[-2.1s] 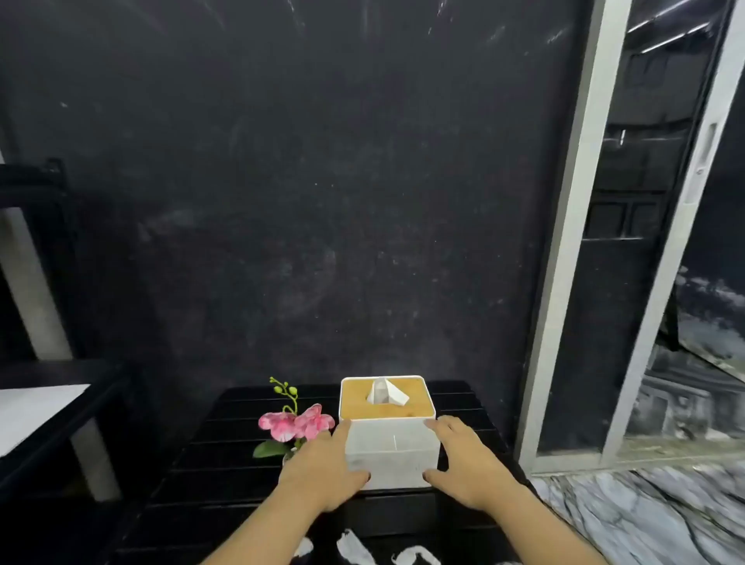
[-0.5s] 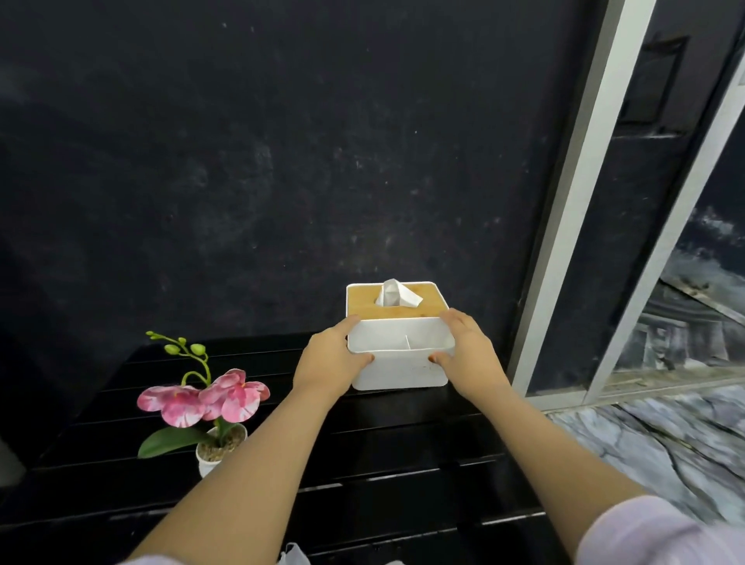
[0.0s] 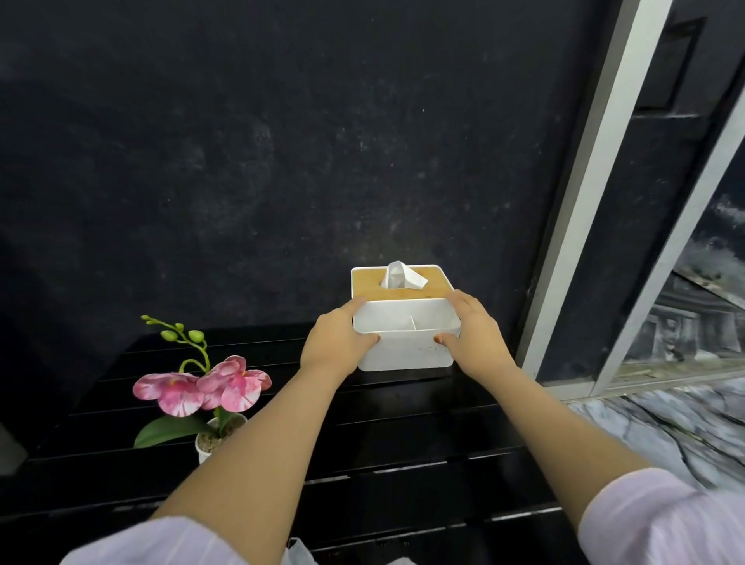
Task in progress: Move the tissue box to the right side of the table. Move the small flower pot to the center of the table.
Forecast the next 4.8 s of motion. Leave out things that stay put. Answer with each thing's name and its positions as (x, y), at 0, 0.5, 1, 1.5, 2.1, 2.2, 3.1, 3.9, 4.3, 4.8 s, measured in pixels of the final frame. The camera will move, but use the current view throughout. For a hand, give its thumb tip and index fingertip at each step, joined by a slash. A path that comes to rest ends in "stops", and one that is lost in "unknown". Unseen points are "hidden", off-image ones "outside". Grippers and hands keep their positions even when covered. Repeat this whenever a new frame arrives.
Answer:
small white pot with pink orchid: (207, 402) (207, 402) (207, 402) (207, 402) (215, 402) (220, 396) (286, 326) (309, 298) (309, 300) (305, 304)
left hand: (375, 331)/(360, 292) (375, 334)/(361, 289) (341, 474)/(309, 404) (258, 488)/(207, 446) (245, 432)/(220, 442) (249, 426)/(225, 433) (306, 358)/(291, 360) (328, 334)/(313, 331) (327, 335)/(310, 332) (296, 379)/(276, 349)
right hand: (432, 332)/(446, 291) (428, 340)/(443, 291) (344, 438)/(361, 379) (334, 465)/(350, 415) (331, 467)/(348, 414) (328, 465)/(346, 412) (307, 424)/(341, 373) (308, 424)/(342, 374) (308, 424)/(341, 374) (313, 437)/(342, 384)

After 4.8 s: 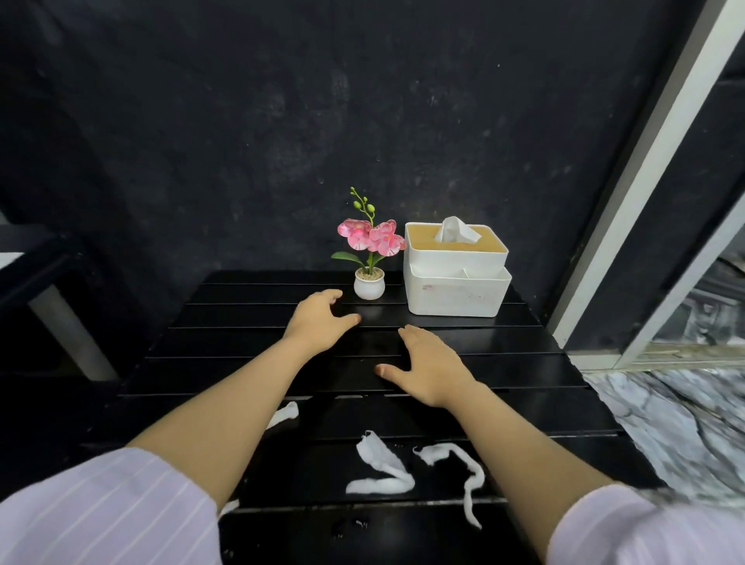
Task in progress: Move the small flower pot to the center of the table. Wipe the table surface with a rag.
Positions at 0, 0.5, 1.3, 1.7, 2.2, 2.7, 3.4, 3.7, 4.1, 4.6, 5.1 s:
blue and white checkered rag: (611, 500) (611, 500) outside outside outside outside (563, 488) (443, 490) (354, 502) (490, 449) (478, 390)
folded white tissue scrap: (383, 467) (383, 467) (383, 467) (383, 467) (383, 467) (383, 467) (383, 467) (371, 463) (281, 490) (274, 505) (274, 505)
long thin white tissue scrap: (464, 466) (464, 466) (464, 466) (464, 466) (425, 488) (396, 514) (396, 514) (379, 517) (304, 535) (323, 514) (323, 514)
left hand: (358, 316)/(338, 289) (216, 455)/(211, 403) outside/(53, 542) outside/(53, 542) outside/(54, 545) outside/(58, 539) (127, 515)/(136, 453) (128, 514)/(137, 452) (129, 516)/(136, 452) (139, 467)/(152, 414) (158, 444)/(168, 398)
right hand: (376, 362)/(398, 324) (507, 489)/(519, 429) outside/(587, 541) outside/(623, 518) outside/(438, 525) outside/(425, 535) (558, 476)/(562, 434) (426, 470)/(426, 419) (339, 498)/(329, 432) (495, 417)/(487, 388) (469, 367)/(465, 363)

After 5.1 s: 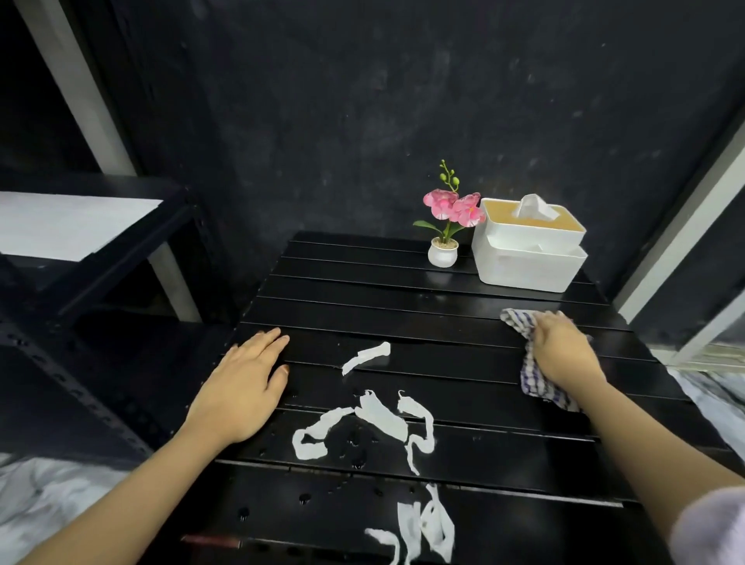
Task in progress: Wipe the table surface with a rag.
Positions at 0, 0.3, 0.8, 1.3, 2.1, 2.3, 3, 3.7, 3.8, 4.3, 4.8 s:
blue and white checkered rag: (539, 359) (442, 355) (373, 381) (379, 405) (597, 494) (525, 491) (358, 478) outside outside outside (326, 549)
short white tissue strip: (367, 355) (367, 355) (331, 389) (313, 411) (313, 411) (313, 411) (308, 411) (308, 418) (308, 418) (303, 421) (289, 417)
looped white tissue scrap: (319, 432) (319, 432) (319, 432) (319, 432) (319, 432) (319, 432) (299, 439) (298, 446) (298, 446) (287, 446) (257, 439)
folded white tissue scrap: (381, 416) (381, 416) (373, 426) (367, 447) (368, 442) (368, 442) (330, 449) (327, 457) (327, 457) hidden hidden
long thin white tissue scrap: (421, 429) (421, 429) (410, 451) (397, 489) outside outside outside outside outside hidden hidden
crumpled white tissue scrap: (438, 524) (438, 524) (438, 524) (438, 524) (438, 524) (438, 524) (332, 551) (335, 542) (335, 542) hidden hidden
U-shaped white tissue scrap: (399, 537) (399, 537) (399, 537) (399, 537) (399, 537) (399, 537) (300, 536) (301, 527) (301, 527) hidden hidden
left hand: (284, 360)/(286, 327) (285, 360)/(286, 325) (283, 361)/(284, 327) (280, 364)/(284, 332) (238, 458)/(237, 403) (238, 458)/(237, 404) (238, 457)/(237, 404) (220, 496)/(217, 431) stops
right hand: (542, 332)/(536, 329) (435, 324)/(426, 305) (360, 357)/(335, 335) (371, 361)/(343, 343) (596, 458)/(587, 414) (530, 456)/(515, 404) (377, 456)/(368, 387) outside/(613, 505) (561, 557)/(562, 489) (344, 527)/(365, 442) (349, 500)/(339, 420)

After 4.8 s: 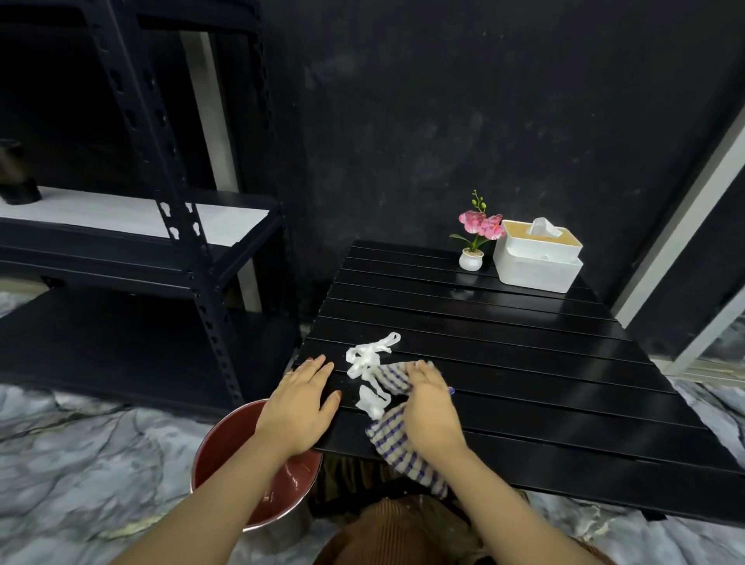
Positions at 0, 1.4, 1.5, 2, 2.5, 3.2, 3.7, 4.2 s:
blue and white checkered rag: (404, 424) (374, 373) (373, 378) (447, 402) (462, 445) (379, 425) (304, 411) (331, 407)
left hand: (339, 386)/(330, 353) (330, 379)/(323, 345) (329, 380)/(323, 345) (327, 379)/(321, 347) (324, 389)/(318, 353) (324, 388)/(318, 352) (239, 386)/(234, 352) (274, 376)/(270, 342)
right hand: (419, 395)/(411, 349) (361, 344)/(343, 333) (360, 350)/(340, 339) (448, 352)/(433, 339) (462, 407)/(467, 375) (385, 392)/(393, 357) (315, 386)/(315, 343) (347, 362)/(343, 338)

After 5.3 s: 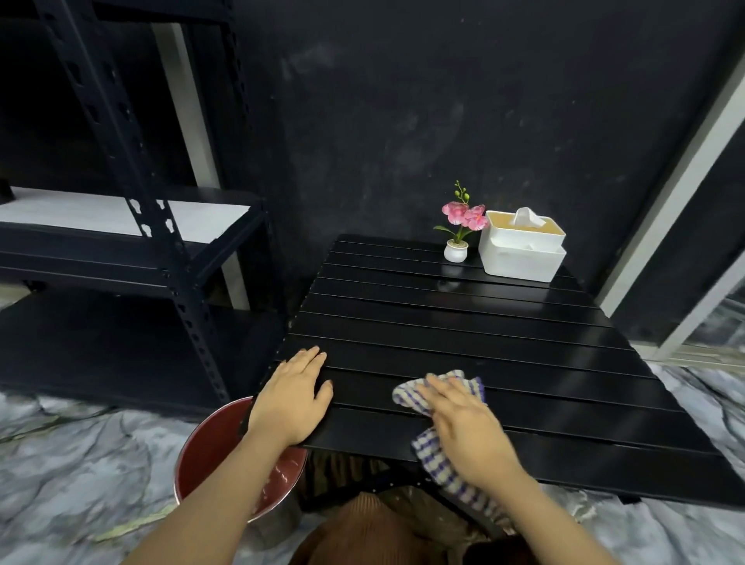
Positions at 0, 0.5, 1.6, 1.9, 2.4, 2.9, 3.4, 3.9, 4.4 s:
blue and white checkered rag: (440, 433) (442, 390) (505, 408) (593, 448) (585, 376) (565, 382) (543, 349) (466, 352) (506, 342)
left hand: (328, 374)/(322, 342) (329, 374)/(324, 342) (329, 375)/(324, 343) (334, 363)/(328, 334) (356, 329)/(347, 305) (355, 329)/(346, 305) (356, 327)/(348, 302) (355, 328)/(346, 303) (342, 310)/(335, 289)
right hand: (434, 406)/(414, 376) (441, 363)/(433, 339) (507, 384)/(489, 357) (585, 420)/(562, 389) (588, 355)/(577, 338) (564, 362)/(544, 340) (545, 329)/(536, 314) (466, 332)/(453, 315) (507, 321)/(498, 307)

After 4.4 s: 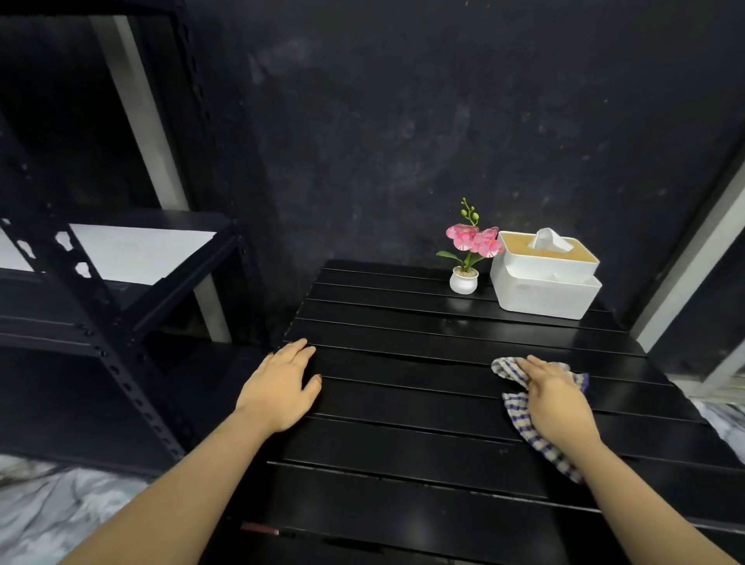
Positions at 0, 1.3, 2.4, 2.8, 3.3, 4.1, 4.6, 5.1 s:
blue and white checkered rag: (532, 408) (442, 423) (441, 523) (391, 489) (412, 526) outside outside outside
left hand: (320, 369)/(313, 338) (309, 413)/(302, 370) (296, 460)/(289, 409) (290, 477)/(282, 420) (284, 479)/(279, 423) (283, 483)/(281, 428) (284, 483)/(280, 427) (291, 479)/(283, 424)
right hand: (534, 380)/(520, 358) (445, 393)/(430, 365) (441, 476)/(420, 430) (395, 450)/(380, 406) (416, 481)/(391, 437) (676, 524)/(641, 476) (729, 538)/(687, 487) (717, 531)/(683, 481)

